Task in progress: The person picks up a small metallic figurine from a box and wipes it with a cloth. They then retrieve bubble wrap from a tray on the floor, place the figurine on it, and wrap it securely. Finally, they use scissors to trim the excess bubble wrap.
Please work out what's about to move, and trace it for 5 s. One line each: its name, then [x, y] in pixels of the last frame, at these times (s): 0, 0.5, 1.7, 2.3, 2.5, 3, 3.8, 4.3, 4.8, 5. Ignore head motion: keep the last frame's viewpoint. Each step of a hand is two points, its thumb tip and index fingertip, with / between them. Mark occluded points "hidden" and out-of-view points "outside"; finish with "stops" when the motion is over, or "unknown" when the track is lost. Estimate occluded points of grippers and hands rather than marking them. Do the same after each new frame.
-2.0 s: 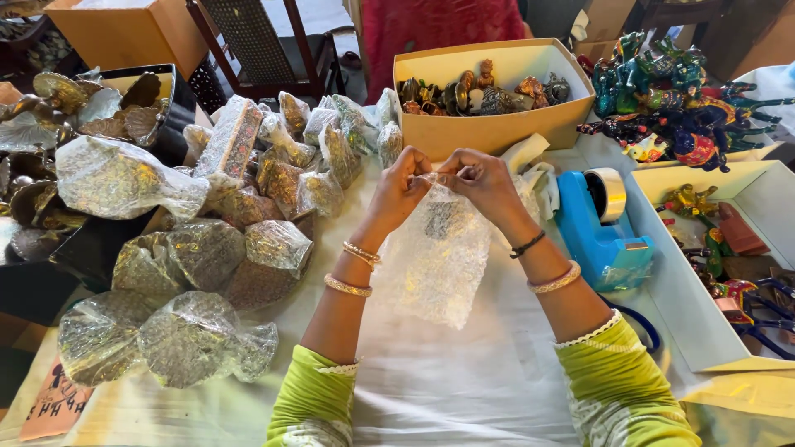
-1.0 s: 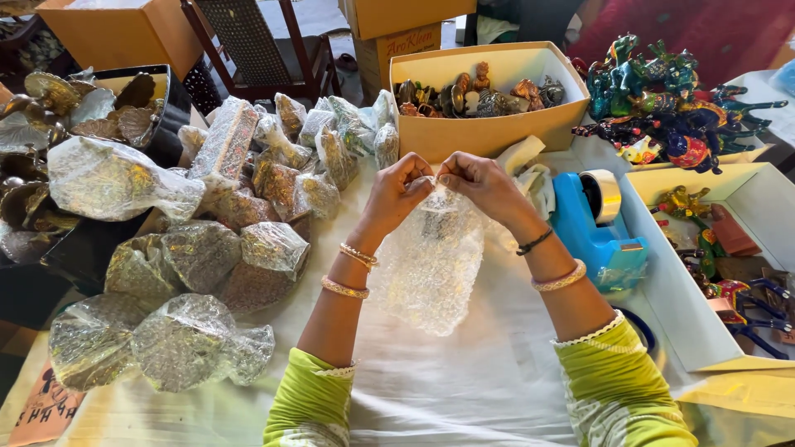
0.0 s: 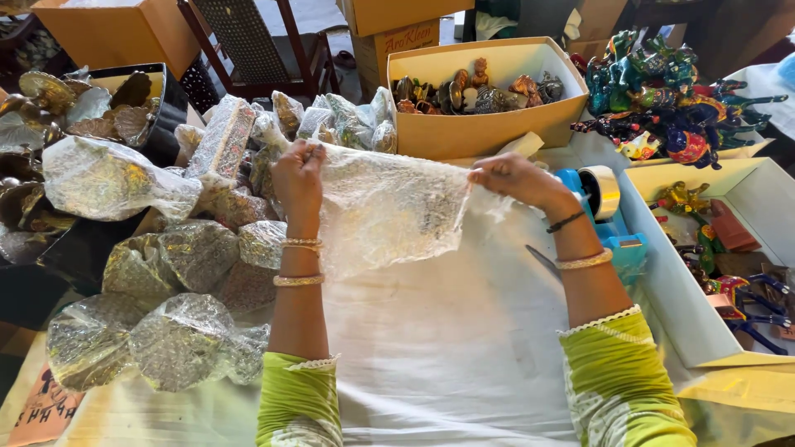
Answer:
clear bubble wrap sheet: [391, 207] [406, 220] [401, 258] [423, 332] [423, 332] [399, 310] [395, 311] [409, 320] [417, 269] [416, 258]
crumpled white wrapping paper: [494, 205] [494, 205] [549, 158] [413, 139] [323, 195] outside hidden hidden hidden hidden
left hand: [320, 143]/[319, 152] [334, 151]/[340, 151] [429, 224]/[431, 220] [379, 163]/[404, 128] [347, 199]/[321, 159] outside outside outside [398, 209]/[388, 203] [385, 204]/[386, 195]
right hand: [474, 183]/[468, 184] [476, 165]/[481, 168] [642, 58]/[605, 73] [476, 161]/[450, 138] [399, 323]/[369, 298] [390, 292]/[384, 281] [384, 292]/[377, 285] [396, 282]/[390, 264] [422, 215]/[422, 192] [434, 212]/[430, 194]

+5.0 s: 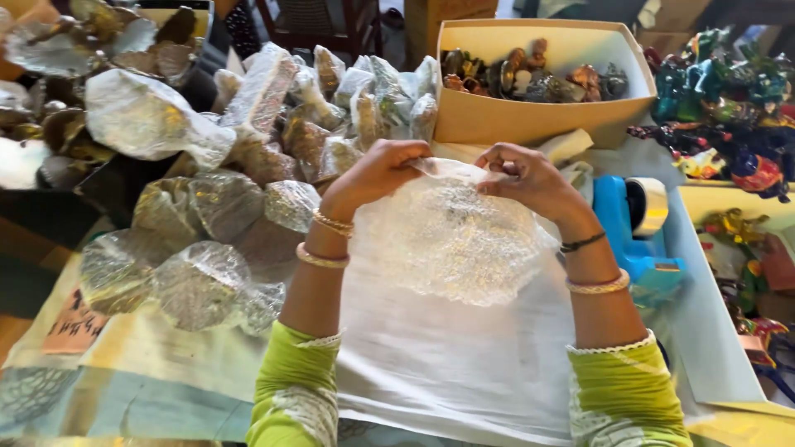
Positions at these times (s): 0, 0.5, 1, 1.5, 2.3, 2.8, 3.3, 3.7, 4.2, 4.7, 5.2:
left hand: [430, 175]/[432, 166] [445, 155]/[440, 149] [450, 163]/[449, 153] [441, 155]/[442, 132] [452, 181]/[455, 145] [455, 170]/[452, 121] [465, 192]/[471, 130] [460, 202]/[469, 141] [475, 213]/[485, 154] [460, 158]/[459, 157] [432, 134]/[433, 142]
right hand: [479, 191]/[479, 171] [461, 188]/[472, 165] [462, 184]/[465, 179] [452, 191]/[457, 180] [471, 163]/[468, 163] [466, 173]/[474, 161] [483, 157]/[487, 159] [516, 129]/[504, 137] [515, 139]/[509, 135] [532, 133]/[513, 114] [480, 160]/[476, 165]

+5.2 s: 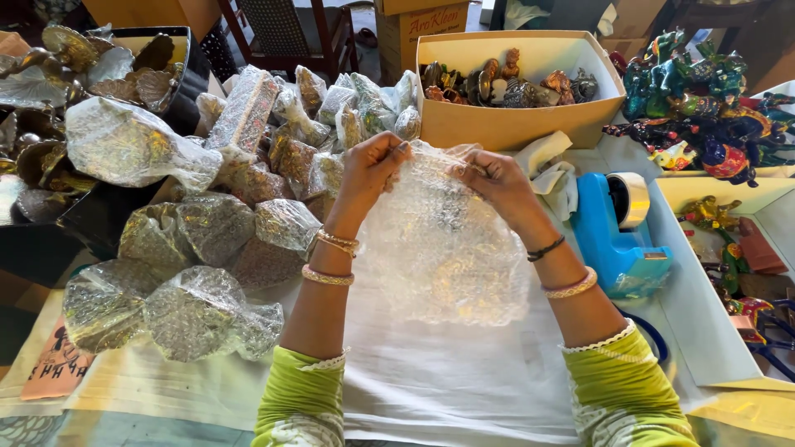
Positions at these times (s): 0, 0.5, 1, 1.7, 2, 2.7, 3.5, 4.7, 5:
clear bubble wrap sheet: [445, 238] [450, 246] [457, 251] [452, 260] hidden hidden [458, 266] [425, 216] [413, 218]
small scrap of clear tape: hidden hidden [433, 146] [332, 259] outside outside hidden hidden hidden
left hand: [407, 149]/[408, 156] [424, 160]/[424, 158] [424, 154]/[418, 157] [320, 258]/[311, 251] outside outside outside [341, 178]/[355, 164] [343, 189]/[353, 175]
right hand: [455, 171]/[452, 176] [452, 179]/[458, 183] [443, 186]/[453, 184] [437, 206]/[441, 201] unknown

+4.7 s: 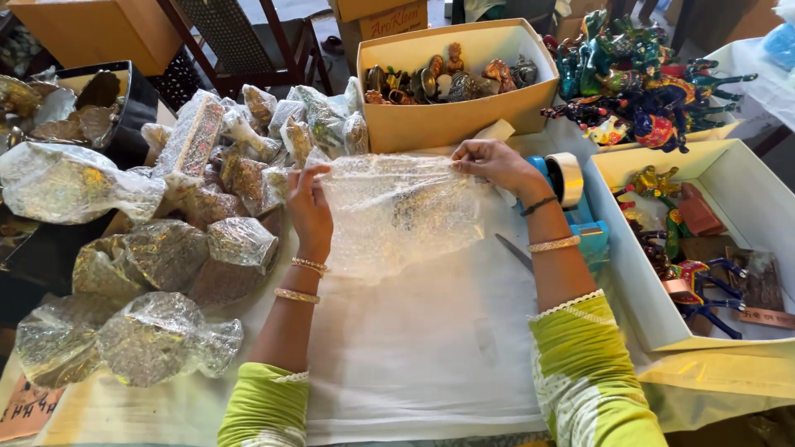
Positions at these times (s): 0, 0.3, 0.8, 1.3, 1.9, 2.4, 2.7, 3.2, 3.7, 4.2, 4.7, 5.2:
clear bubble wrap sheet: [400, 211] [380, 215] [382, 218] [386, 221] [430, 198] [444, 222] [433, 204] [394, 271] [393, 289] [390, 277] [378, 268] [378, 268]
small metallic animal figurine: [407, 209] [407, 209] [407, 209] [407, 209] [407, 209] [407, 209] [407, 209] [407, 209] [407, 209] [428, 182] [408, 173] [375, 236]
left hand: [316, 182]/[328, 168] [319, 193]/[327, 179] [324, 188]/[331, 177] [346, 202]/[339, 165] [427, 239]/[446, 233] [490, 291]/[519, 281] [397, 227]/[408, 207] [311, 179]/[316, 172] [393, 245]/[388, 231] [369, 225]/[373, 223] [362, 225]/[383, 212] [352, 223]/[371, 203]
right hand: [454, 168]/[455, 168] [457, 155]/[454, 154] [468, 151]/[468, 146] [461, 174]/[459, 161] [496, 123]/[495, 118] [517, 116]/[516, 112] [503, 120]/[501, 110] [446, 189]/[443, 182] [434, 197]/[411, 169] [445, 190]/[447, 161] [423, 184]/[426, 149] [409, 235]/[385, 218]

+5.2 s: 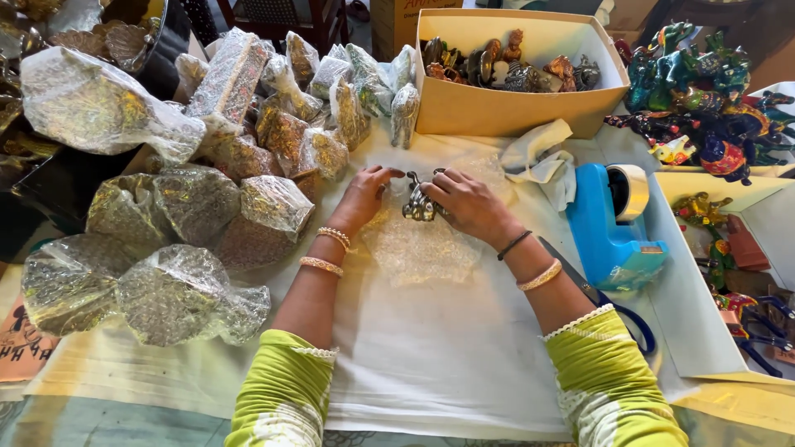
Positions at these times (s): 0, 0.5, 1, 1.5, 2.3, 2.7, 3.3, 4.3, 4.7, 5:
clear bubble wrap sheet: [429, 230] [429, 230] [424, 226] [420, 227] [423, 229] [445, 241] [426, 227] [471, 232] [485, 230] [489, 232]
small metallic animal figurine: [422, 201] [433, 205] [430, 200] [433, 189] [420, 211] [448, 202] [423, 211] [438, 210] [445, 211] [446, 210]
left hand: [379, 191]/[404, 173] [382, 186]/[386, 167] [382, 189]/[380, 172] [382, 191]/[377, 178] [383, 166]/[370, 152] [441, 194]/[436, 174] [467, 236]/[468, 215] [393, 276]/[403, 255] [400, 275]/[413, 260] [414, 248]/[429, 242]
right hand: [442, 209]/[424, 188] [453, 234]/[430, 185] [441, 223]/[430, 181] [443, 213]/[438, 172] [433, 228]/[429, 195] [440, 215]/[436, 170] [441, 185]/[429, 177] [428, 224]/[423, 205] [420, 228]/[425, 206] [425, 223]/[423, 206]

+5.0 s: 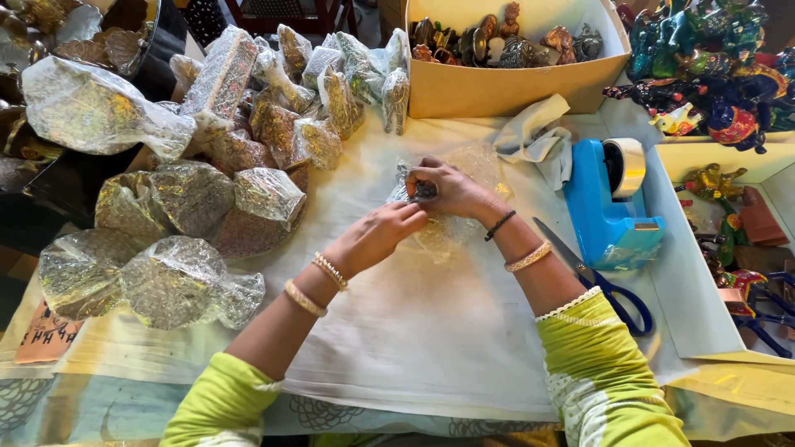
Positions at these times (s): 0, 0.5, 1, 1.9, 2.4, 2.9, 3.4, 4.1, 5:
clear bubble wrap sheet: [445, 217] [445, 210] [447, 209] [441, 177] [434, 177] [429, 190] [425, 195] [434, 187] [423, 193]
left hand: [402, 234]/[416, 227] [415, 193]/[428, 177] [417, 190]/[424, 176] [421, 200]/[418, 183] [423, 197]/[417, 182] [420, 194]/[418, 183] [418, 186]/[418, 176] [418, 194]/[420, 189] [418, 190]/[431, 181]
right hand: [416, 208]/[413, 191] [430, 204]/[425, 192] [425, 200]/[426, 187] [432, 230]/[421, 205] [432, 200]/[429, 188] [432, 194]/[430, 181] [428, 187]/[432, 175] [470, 215]/[467, 193] [428, 180]/[435, 166]

